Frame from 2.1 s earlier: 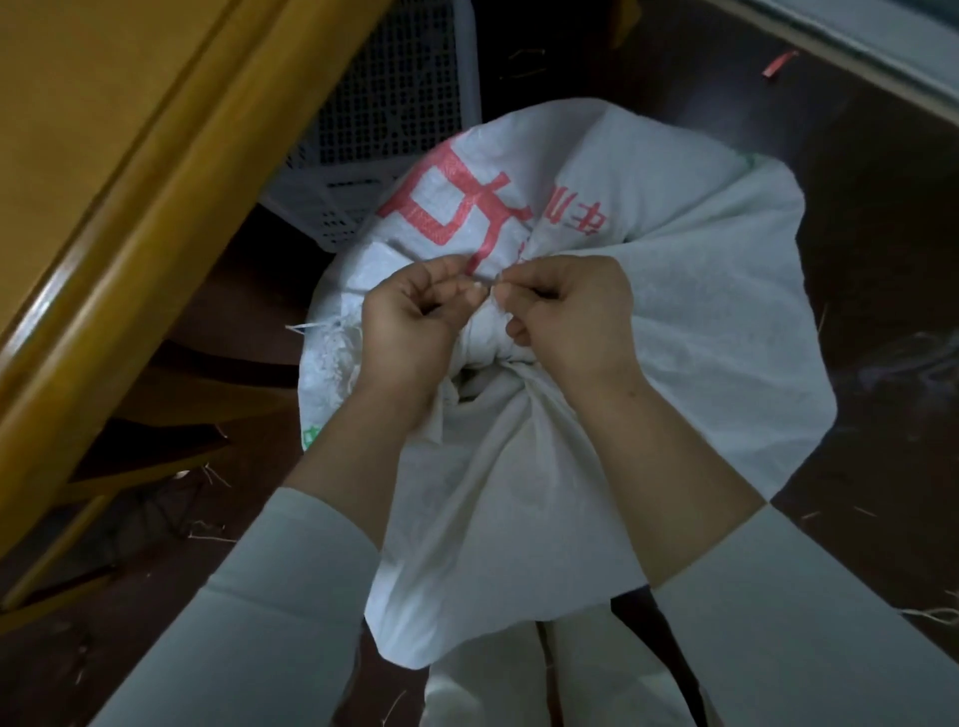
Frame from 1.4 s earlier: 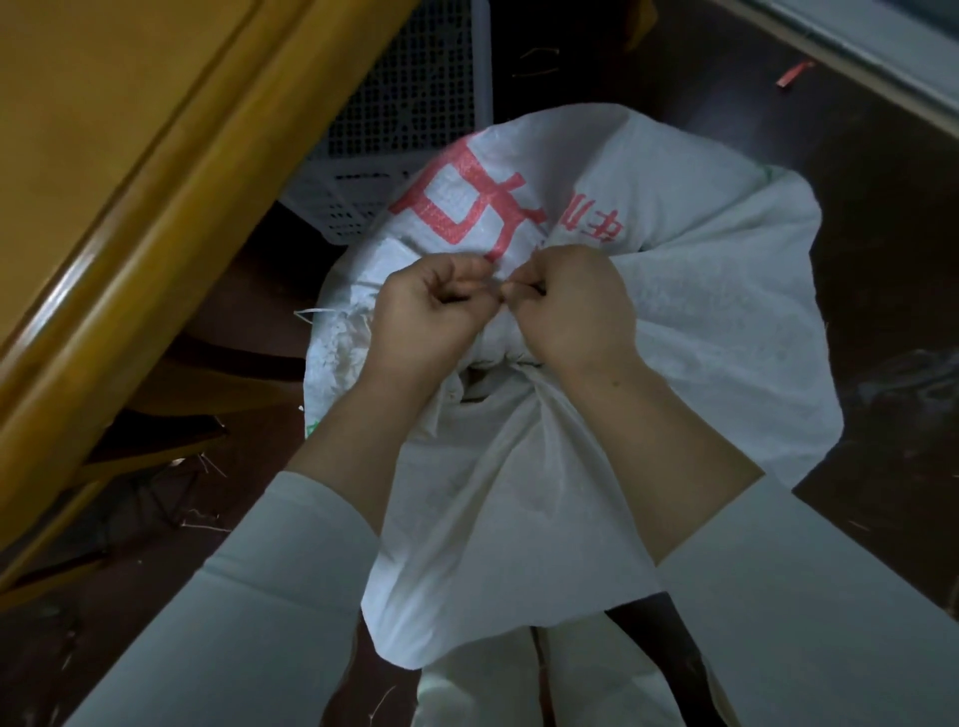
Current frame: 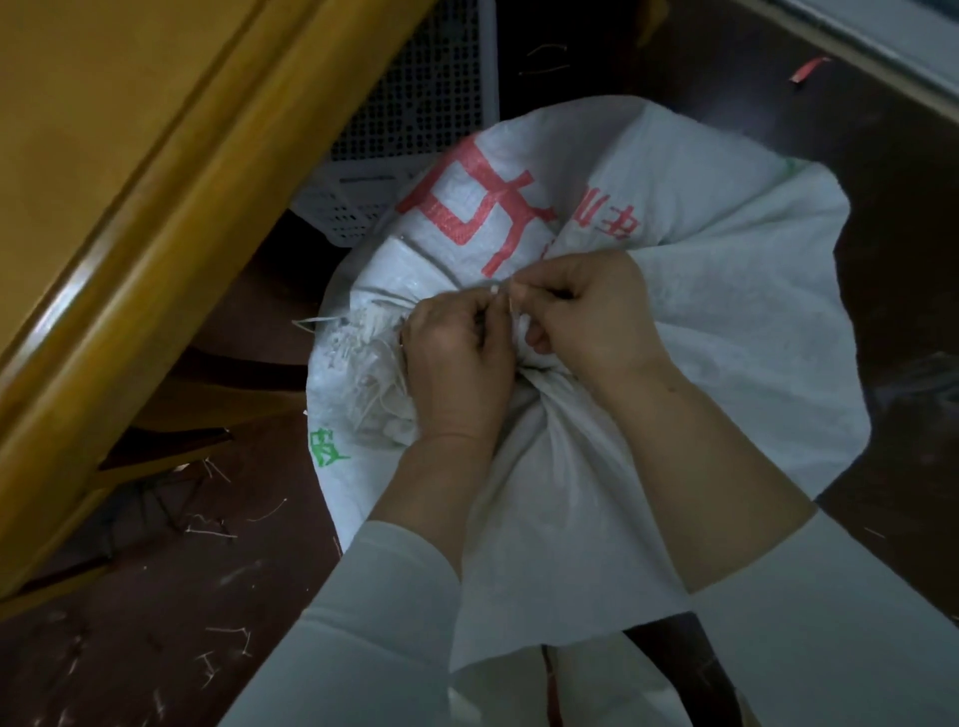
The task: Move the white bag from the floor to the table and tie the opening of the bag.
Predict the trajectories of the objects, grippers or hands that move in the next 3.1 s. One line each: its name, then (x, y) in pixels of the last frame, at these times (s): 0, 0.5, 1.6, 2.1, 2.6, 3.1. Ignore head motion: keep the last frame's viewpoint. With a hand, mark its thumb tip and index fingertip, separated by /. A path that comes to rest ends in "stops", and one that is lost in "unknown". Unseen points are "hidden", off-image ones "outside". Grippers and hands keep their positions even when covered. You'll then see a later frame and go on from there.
white woven bag with red print: (584, 382) (584, 382) (591, 388) (591, 389) (589, 395) (589, 411)
white zip tie: (501, 291) (501, 282) (521, 290) (521, 293) (526, 299) (539, 316)
left hand: (497, 291)/(499, 311) (497, 287)/(505, 291) (512, 296)/(513, 291) (514, 303)/(522, 296) (509, 314)/(524, 310) (522, 321)/(528, 315)
right hand: (517, 282)/(505, 296) (506, 286)/(511, 292) (522, 298)/(540, 307) (513, 302)/(528, 293) (518, 311)/(533, 304) (546, 326)/(577, 329)

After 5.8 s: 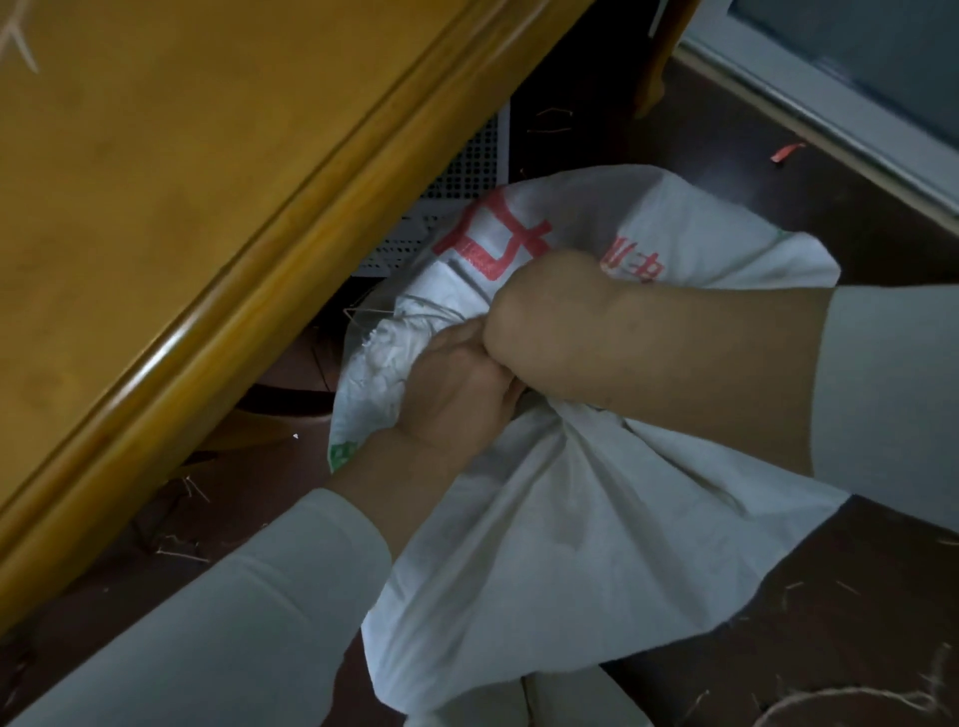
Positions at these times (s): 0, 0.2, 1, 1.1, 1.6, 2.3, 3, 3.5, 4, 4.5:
white zip tie: hidden hidden (535, 360) (534, 355) (515, 303) (516, 319) (520, 320) (541, 299) hidden hidden

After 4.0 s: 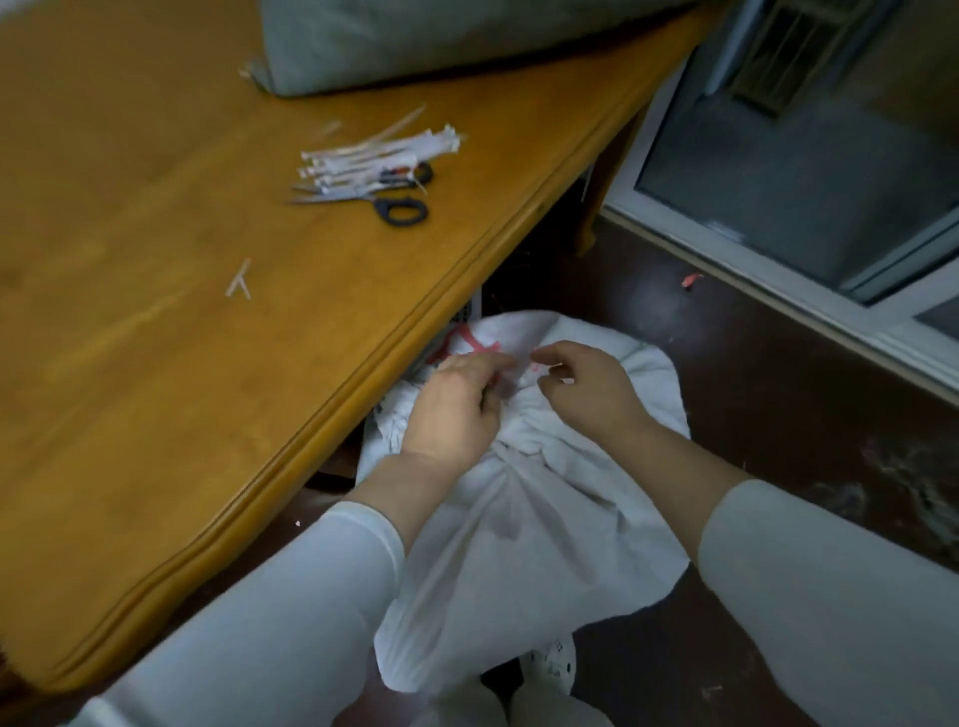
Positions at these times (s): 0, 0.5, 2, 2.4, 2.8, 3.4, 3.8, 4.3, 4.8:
black-handled scissors: (382, 198) (382, 198) (334, 228) (559, 388) (562, 447) (550, 435) (544, 427) (538, 427) (529, 422)
left hand: (483, 389)/(506, 357) (320, 271)/(350, 237) (320, 192)/(330, 217) (488, 409)/(502, 397) (505, 400)/(507, 396) (494, 389)/(482, 393) (494, 379)/(476, 383) stops
right hand: (544, 374)/(529, 349) (429, 200)/(426, 199) (335, 281)/(354, 250) (540, 403)/(578, 441) (541, 452)/(571, 490) (556, 450)/(604, 451) (549, 435)/(590, 436) (540, 433)/(581, 439) (530, 420)/(563, 431)

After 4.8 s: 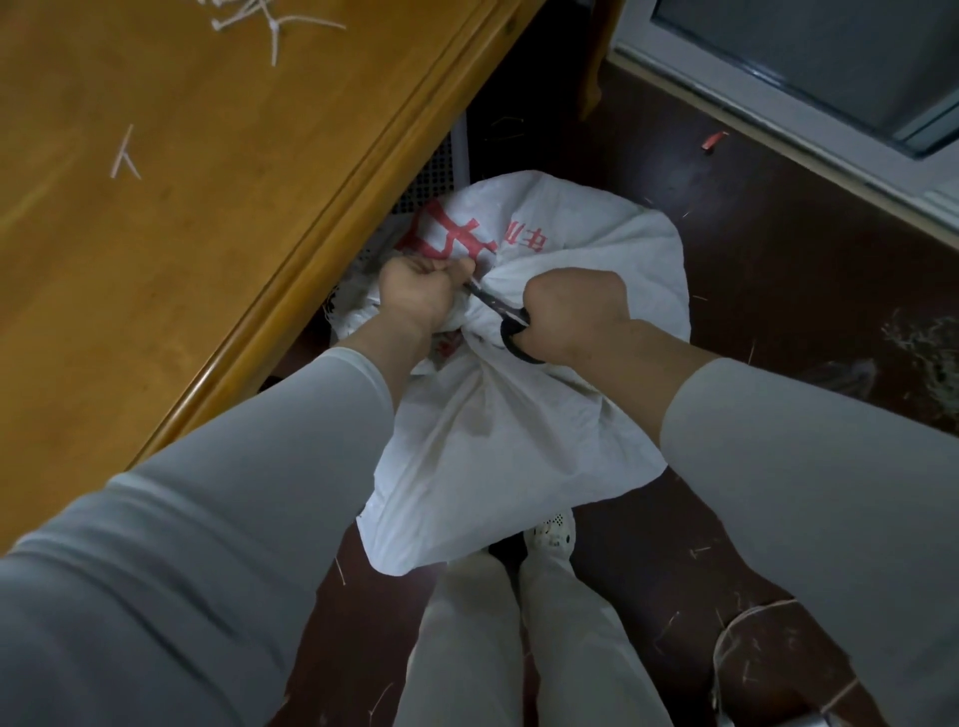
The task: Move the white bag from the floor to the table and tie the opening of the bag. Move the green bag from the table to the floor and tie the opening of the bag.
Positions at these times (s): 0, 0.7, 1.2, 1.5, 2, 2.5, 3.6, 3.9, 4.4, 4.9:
white woven bag with red print: (509, 372) (509, 372) (509, 372) (509, 372) (509, 372) (509, 372) (497, 417) (482, 519) (481, 551) (835, 455)
black-handled scissors: (509, 315) (381, 148) (210, 134) (228, 133) (228, 133) (228, 133) (228, 133) (228, 133) (228, 133) hidden
white zip tie: (466, 283) (317, 190) (164, 94) (164, 94) (164, 94) (164, 94) (164, 94) (164, 94) (164, 94) hidden
left hand: (468, 261)/(442, 275) (204, 124)/(165, 95) (140, 187)/(127, 142) (128, 141)/(126, 90) outside (623, 212)/(559, 194) (473, 473)/(475, 528) (406, 572)/(414, 623) (404, 549)/(358, 570) unknown
right hand: (511, 312)/(547, 323) (389, 182)/(428, 171) (223, 165)/(247, 100) (279, 71)/(309, 40) outside (832, 162)/(790, 132) (585, 331)/(581, 319) (499, 416)/(496, 390) (505, 393)/(470, 361) unknown

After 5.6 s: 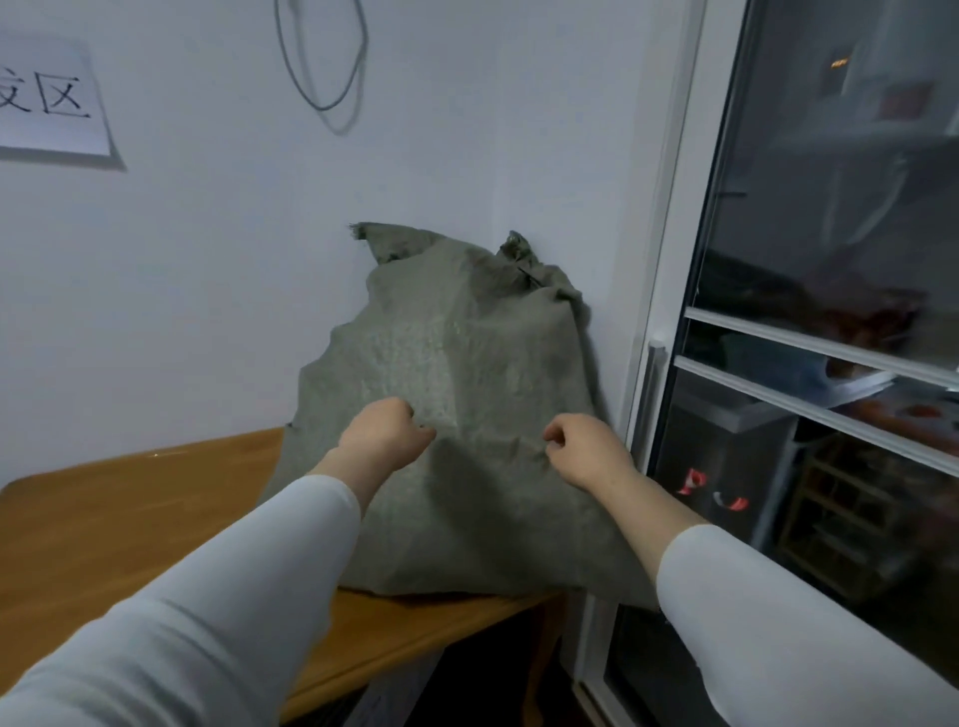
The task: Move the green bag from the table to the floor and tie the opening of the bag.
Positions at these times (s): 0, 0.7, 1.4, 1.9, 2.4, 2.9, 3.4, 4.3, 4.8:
green woven bag: (457, 427) (467, 384) (461, 366) (462, 360) (443, 345) (448, 339) (472, 375) (456, 360) (461, 361)
left hand: (428, 425)/(406, 432) (440, 282)/(375, 293) (419, 283)/(389, 285) (415, 299)/(389, 291) (366, 256)/(362, 260) (415, 270)/(380, 265) (431, 283)/(450, 272) (449, 206)/(427, 242) (443, 256)/(464, 253)
right hand: (551, 443)/(540, 435) (531, 296)/(568, 300) (528, 292)/(549, 300) (547, 301)/(553, 305) (530, 242)/(529, 247) (538, 222)/(530, 221) (564, 299)/(571, 300) (452, 237)/(440, 222) (503, 281)/(502, 240)

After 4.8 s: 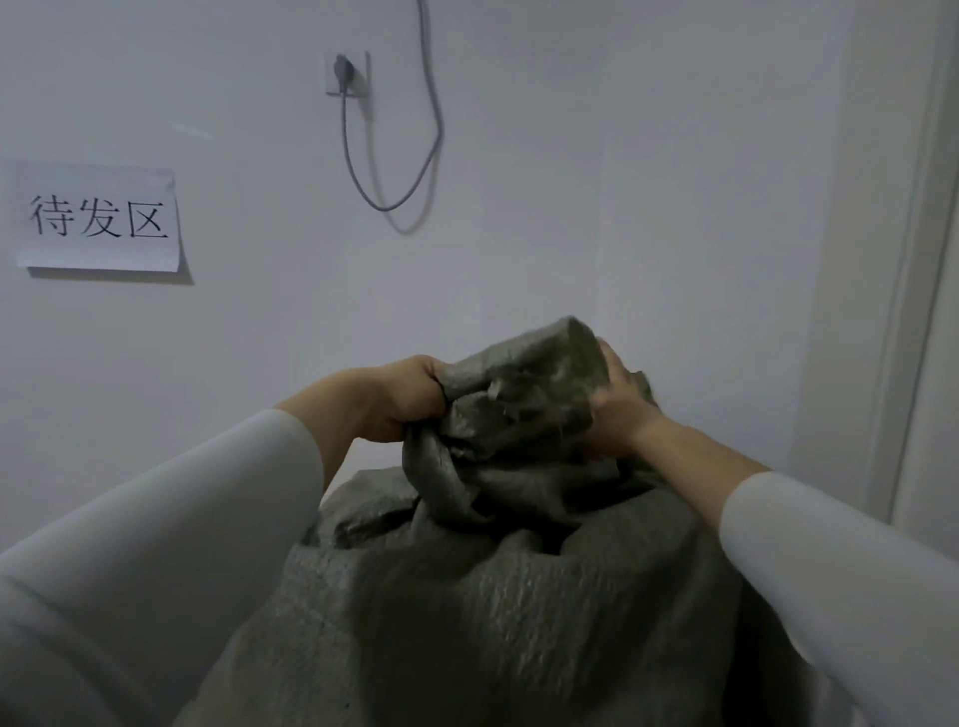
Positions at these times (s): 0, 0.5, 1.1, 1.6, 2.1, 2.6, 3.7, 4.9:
green woven bag: (509, 555) (490, 559) (542, 547) (549, 577) (496, 444) (529, 496) (568, 631) outside
left hand: (448, 419)/(477, 423) (484, 442)/(486, 416) (463, 390)/(455, 403) (465, 507)/(458, 502) (386, 269)/(386, 281) (373, 297)/(379, 301) (461, 630)/(426, 502) (363, 247)/(380, 265)
right hand: (572, 448)/(577, 375) (546, 365)/(536, 357) (623, 486)/(664, 391) (652, 494)/(658, 494) (640, 324)/(647, 322) (716, 382)/(702, 378) (573, 408)/(555, 409) (754, 28)/outside

